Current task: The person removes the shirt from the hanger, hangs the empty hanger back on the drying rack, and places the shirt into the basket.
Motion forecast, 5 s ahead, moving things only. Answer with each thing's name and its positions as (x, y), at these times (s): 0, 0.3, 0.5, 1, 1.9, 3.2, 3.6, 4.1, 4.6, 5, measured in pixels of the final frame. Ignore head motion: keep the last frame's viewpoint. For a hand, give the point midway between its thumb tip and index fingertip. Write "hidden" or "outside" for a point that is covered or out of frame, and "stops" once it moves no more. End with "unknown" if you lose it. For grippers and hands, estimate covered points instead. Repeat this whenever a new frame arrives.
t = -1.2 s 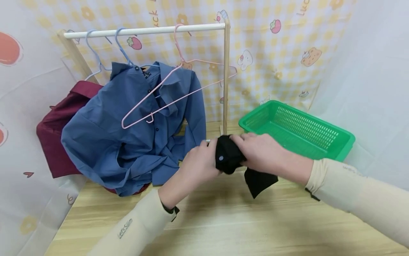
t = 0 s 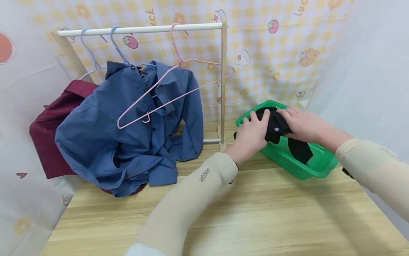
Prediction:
black shirt: (276, 128) (288, 127) (294, 128) (297, 138) (300, 142) (298, 139) stops
left hand: (266, 123) (281, 121) (290, 122) (299, 146) (284, 114) (108, 99) (70, 95) (77, 103) (69, 113) (70, 116)
right hand: (280, 123) (291, 124) (298, 128) (303, 141) (288, 126) (228, 93) (223, 86) stops

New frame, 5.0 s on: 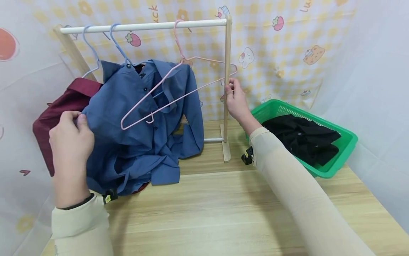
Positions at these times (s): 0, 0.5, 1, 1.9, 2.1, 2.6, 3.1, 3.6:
blue shirt: (137, 127) (137, 125) (127, 121) (136, 151) (135, 157) (131, 167) (131, 176) (144, 156)
blue plastic hanger: (130, 66) (134, 66) (117, 61) (132, 115) (131, 122) (121, 143) (139, 156) (161, 122)
left hand: (73, 114) (73, 110) (51, 117) (65, 162) (64, 172) (54, 200) (46, 202) (52, 163)
right hand: (224, 83) (223, 82) (224, 82) (223, 82) (224, 82) (224, 82) (225, 85) (214, 116)

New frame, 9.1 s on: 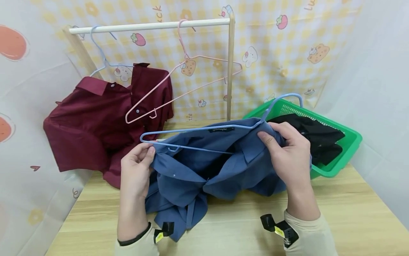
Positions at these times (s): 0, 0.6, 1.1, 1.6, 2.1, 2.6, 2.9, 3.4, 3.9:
blue shirt: (216, 169) (218, 170) (218, 176) (218, 177) (215, 178) (214, 177) stops
blue plastic hanger: (252, 132) (249, 134) (233, 149) (231, 150) (220, 147) (209, 145) (200, 144) (189, 143) (179, 142)
left hand: (152, 145) (146, 150) (181, 155) (178, 160) (158, 157) (142, 156) (129, 154) (115, 155) (102, 156)
right hand: (260, 130) (254, 132) (241, 143) (241, 142) (250, 141) (256, 141) (260, 140) (268, 138) (277, 133)

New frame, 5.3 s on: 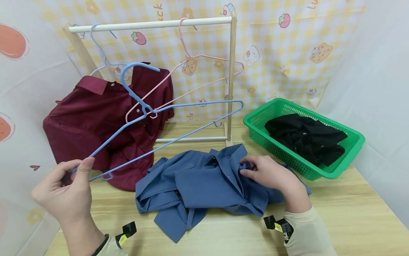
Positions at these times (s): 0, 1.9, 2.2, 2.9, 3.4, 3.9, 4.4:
blue plastic hanger: (155, 128) (51, 75) (81, 74) (135, 73) (154, 76) (157, 77) (156, 78)
left hand: (83, 161) outside unknown
right hand: (237, 169) (230, 74) (229, 77) stops

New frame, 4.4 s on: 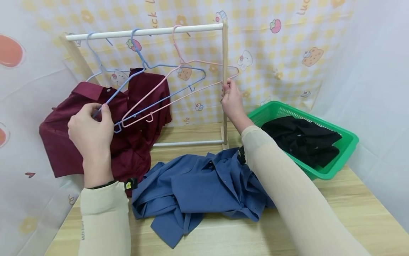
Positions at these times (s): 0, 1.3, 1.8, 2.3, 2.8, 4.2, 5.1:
left hand: (97, 104) (139, 171) (158, 174) (178, 171) (193, 163) (193, 176) (195, 181)
right hand: (222, 83) (260, 175) (258, 178) (236, 168) (217, 168) (213, 175) (211, 189)

